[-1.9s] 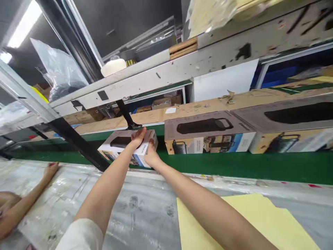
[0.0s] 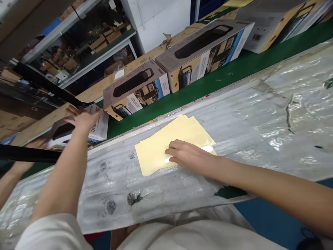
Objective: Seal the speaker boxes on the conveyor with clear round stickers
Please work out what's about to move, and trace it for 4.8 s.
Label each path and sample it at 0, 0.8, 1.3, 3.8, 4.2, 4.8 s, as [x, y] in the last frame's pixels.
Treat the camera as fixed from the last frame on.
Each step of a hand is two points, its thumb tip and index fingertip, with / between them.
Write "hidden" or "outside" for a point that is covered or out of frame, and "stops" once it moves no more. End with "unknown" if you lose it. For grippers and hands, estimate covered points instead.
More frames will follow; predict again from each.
speaker box: [136, 90] [136, 90] [136, 90] [136, 90] [136, 90] [125, 107]
yellow sticker sheet: [174, 147] [184, 146] [179, 147] [183, 143] [179, 142] [174, 143]
clear round sticker: hidden hidden [180, 143] hidden hidden [136, 97]
right hand: [172, 159]/[171, 160] [172, 158]/[171, 164] [183, 143]/[183, 135] unknown

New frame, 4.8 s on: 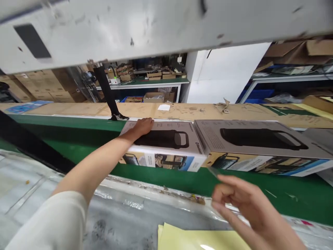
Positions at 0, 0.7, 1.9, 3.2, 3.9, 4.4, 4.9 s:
speaker box: [161, 144] [153, 158] [140, 143] [120, 143] [142, 179] stops
yellow sticker sheet: [203, 240] [203, 240] [203, 240] [203, 240] outside outside outside
clear round sticker: [213, 172] [152, 118] hidden hidden hidden hidden hidden
left hand: [153, 122]/[153, 125] [143, 127]/[146, 130] [145, 120]/[136, 124] [162, 128]/[158, 126] [214, 218]/[215, 215] outside outside
right hand: [219, 202]/[215, 181] [147, 129]/[148, 118] [282, 184]/[280, 187] unknown

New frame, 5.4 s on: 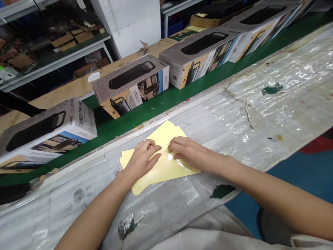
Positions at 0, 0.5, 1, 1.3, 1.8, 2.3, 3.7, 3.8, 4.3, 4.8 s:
speaker box: [133, 85] [133, 85] [133, 85] [133, 85] [133, 85] [133, 85] [111, 91] [111, 92] [108, 94] [107, 95]
yellow sticker sheet: [159, 160] [160, 157] [158, 160] [156, 157] [156, 156] [162, 159] [157, 153] stops
clear round sticker: hidden [186, 152] hidden hidden hidden hidden [103, 69] [99, 71] [94, 74] [97, 78]
left hand: [158, 154]/[161, 149] [158, 154]/[164, 151] [157, 155]/[164, 152] [156, 153]/[165, 150] [157, 154]/[165, 151] [155, 157]/[165, 152] [119, 104]/[113, 94] [118, 104]/[112, 94] [116, 105]/[111, 97] [113, 105]/[109, 98]
right hand: [174, 153]/[168, 154] [187, 149]/[186, 148] [182, 167]/[163, 157] [183, 167]/[166, 156] [183, 170]/[168, 158] [188, 166]/[180, 158] [114, 95]/[104, 72] [115, 97]/[103, 75] [110, 97]/[101, 80] [114, 102]/[96, 82]

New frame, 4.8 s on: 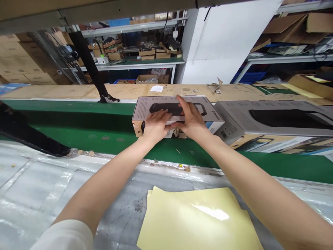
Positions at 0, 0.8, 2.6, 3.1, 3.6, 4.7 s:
speaker box: [177, 116] [165, 117] [153, 121] [152, 124] stops
yellow sticker sheet: [198, 221] [198, 221] [198, 221] [198, 221] [197, 232] [204, 234]
left hand: [170, 124]/[171, 116] [140, 110]/[136, 107] [129, 123]/[129, 114] [131, 118]/[128, 110] unknown
right hand: [174, 123]/[175, 99] [160, 104]/[164, 96] [128, 115]/[120, 118] unknown

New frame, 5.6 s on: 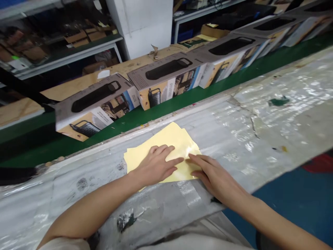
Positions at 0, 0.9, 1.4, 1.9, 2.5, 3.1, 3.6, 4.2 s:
speaker box: [96, 106] [96, 106] [102, 113] [101, 121] [92, 122] [62, 125] [52, 127] [49, 127]
yellow sticker sheet: [164, 156] [163, 159] [140, 145] stops
clear round sticker: hidden hidden [115, 80] [79, 80] [82, 76] hidden hidden hidden
left hand: [177, 168]/[184, 160] [177, 171]/[183, 163] [84, 96]/[88, 99] [82, 103]/[89, 102] [84, 100]/[89, 100] [78, 92]/[78, 91] [95, 101]/[97, 97] [94, 102]/[92, 92]

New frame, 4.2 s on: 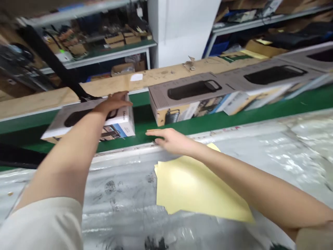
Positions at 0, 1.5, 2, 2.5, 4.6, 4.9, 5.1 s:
speaker box: [89, 122] [49, 158] [49, 158] hidden hidden hidden hidden
speaker box: [190, 97] [190, 97] [190, 97] [190, 97] [165, 107] stops
yellow sticker sheet: [200, 187] [215, 188] [216, 191] [216, 192] hidden hidden hidden
left hand: [130, 103]/[129, 93] [167, 174]/[167, 163] [166, 173]/[164, 165] [166, 174]/[165, 166] unknown
right hand: [158, 140]/[144, 134] [234, 174]/[221, 175] [230, 174]/[224, 177] [234, 176]/[224, 180] [168, 109]/[167, 98] [169, 108]/[163, 96] [176, 109]/[169, 95]

